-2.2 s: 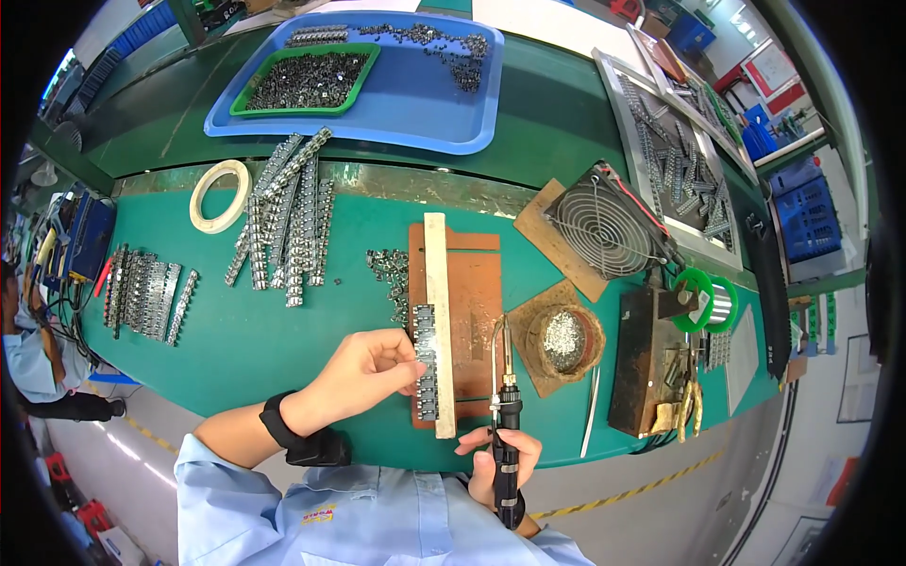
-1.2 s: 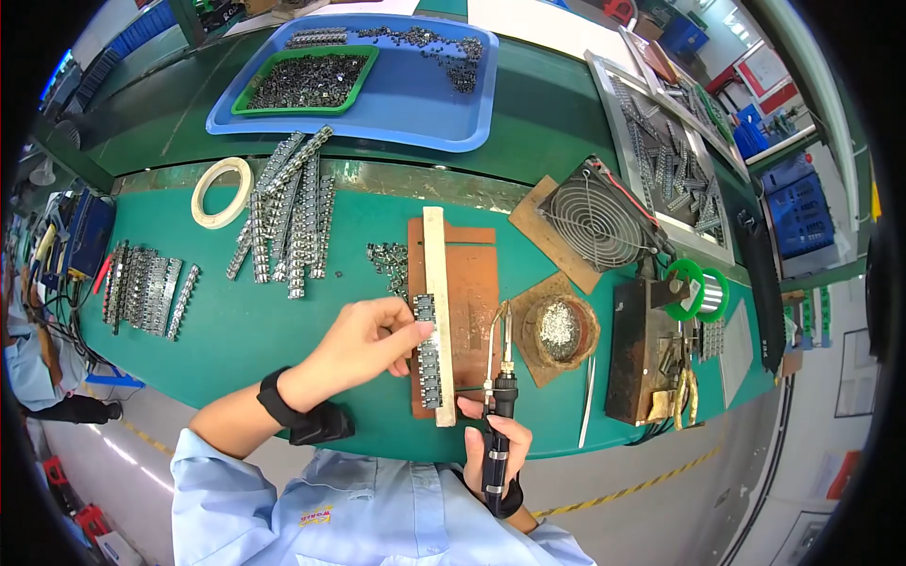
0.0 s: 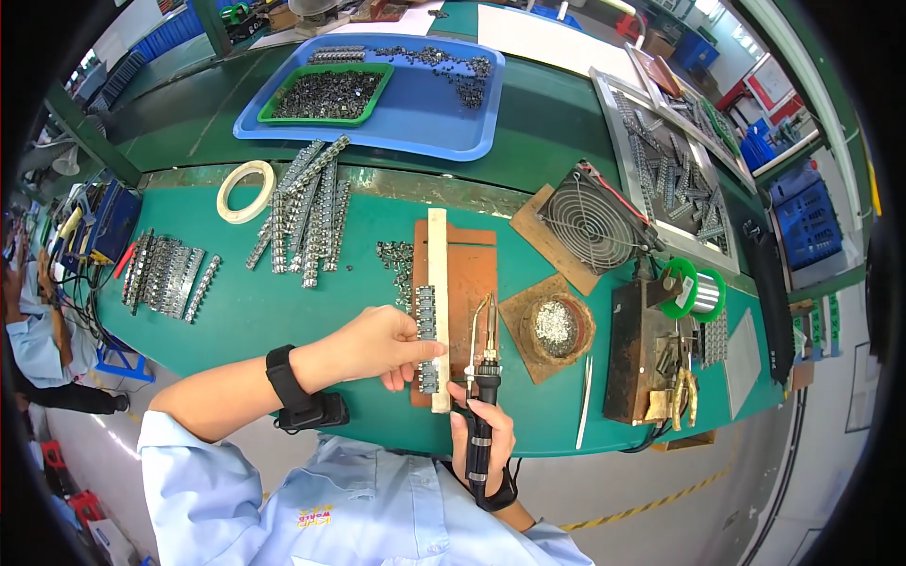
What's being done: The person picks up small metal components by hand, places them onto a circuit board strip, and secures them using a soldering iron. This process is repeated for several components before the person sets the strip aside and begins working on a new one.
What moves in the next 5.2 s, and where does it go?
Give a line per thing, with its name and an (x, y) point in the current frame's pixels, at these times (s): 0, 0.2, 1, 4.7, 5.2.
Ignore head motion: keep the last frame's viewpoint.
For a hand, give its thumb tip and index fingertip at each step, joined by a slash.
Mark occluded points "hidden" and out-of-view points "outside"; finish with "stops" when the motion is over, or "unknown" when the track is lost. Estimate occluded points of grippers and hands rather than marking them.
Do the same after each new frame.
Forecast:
left hand: (443, 347)/(411, 369) (440, 365)/(406, 384) (345, 271)/(345, 265) (408, 305)/(409, 301) (409, 305)/(409, 302)
right hand: (451, 414)/(474, 402) (452, 413)/(474, 402) (458, 413)/(480, 400) (470, 406)/(490, 372) (473, 405)/(492, 370)

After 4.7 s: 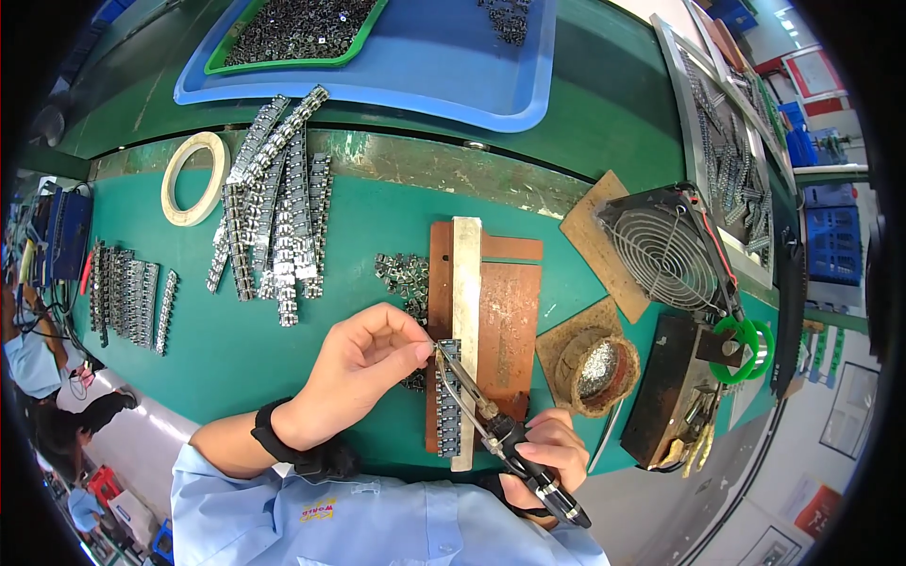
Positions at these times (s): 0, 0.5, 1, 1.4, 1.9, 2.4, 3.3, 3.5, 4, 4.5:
black soldering iron: (510, 441) (511, 441) (528, 438) (534, 438) (514, 443) (522, 441) (536, 438) stops
left hand: (425, 352)/(424, 344) (425, 352)/(424, 343) (423, 351)/(423, 344) (423, 340)/(425, 339) (421, 347)/(423, 350) (391, 332)/(385, 326) (411, 365)/(417, 353) (412, 362)/(420, 355) (420, 358)/(424, 350) (415, 350)/(427, 351)
right hand: (495, 469)/(523, 445) (498, 468)/(526, 443) (510, 471)/(549, 442) (513, 471)/(575, 447) (492, 472)/(548, 454) unknown

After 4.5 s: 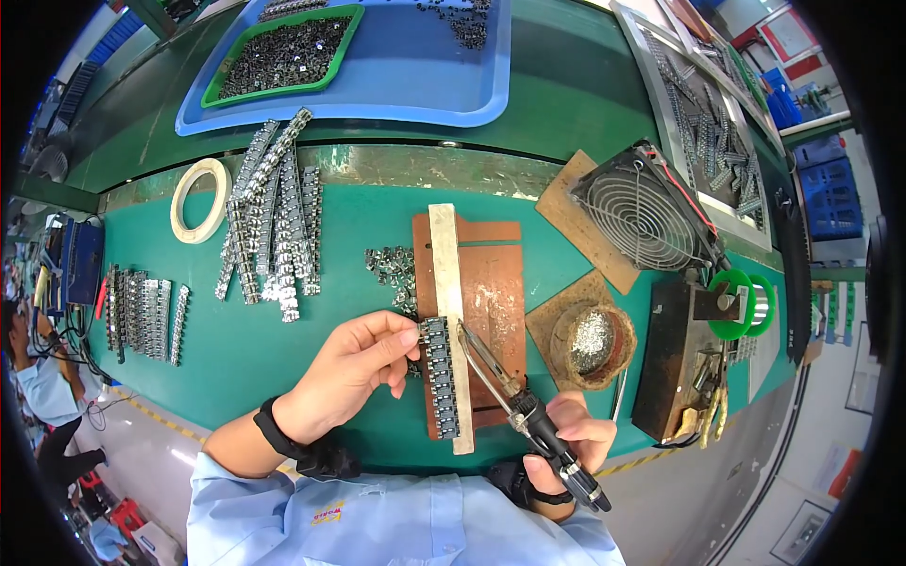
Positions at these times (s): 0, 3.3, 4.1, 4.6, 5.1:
black soldering iron: (531, 417) (512, 425) (510, 428) (533, 418) (542, 411)
right hand: (514, 455)/(568, 429) (500, 460)/(531, 427) (502, 463)/(533, 428) (518, 456)/(553, 425) (532, 450)/(564, 415)

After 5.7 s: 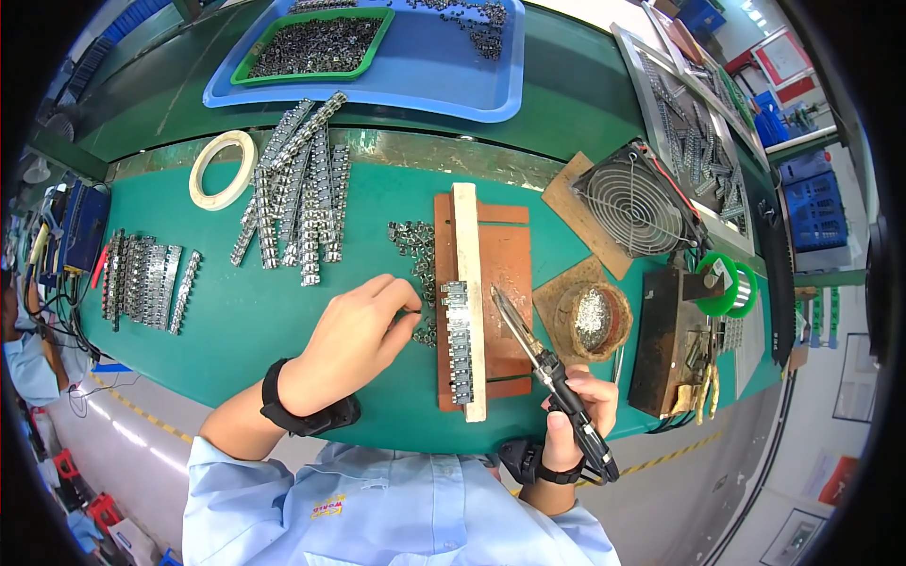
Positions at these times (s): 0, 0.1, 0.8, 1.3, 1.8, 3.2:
left hand: (410, 320)/(410, 309) (409, 316)/(407, 304) (420, 375)/(425, 364) (414, 324)/(417, 318) (422, 324)/(430, 314) (432, 316)/(426, 289)
right hand: (547, 413)/(573, 381) (547, 414)/(572, 382) (542, 414)/(571, 385) (542, 414)/(571, 386) (540, 417)/(570, 387) (533, 425)/(565, 393)

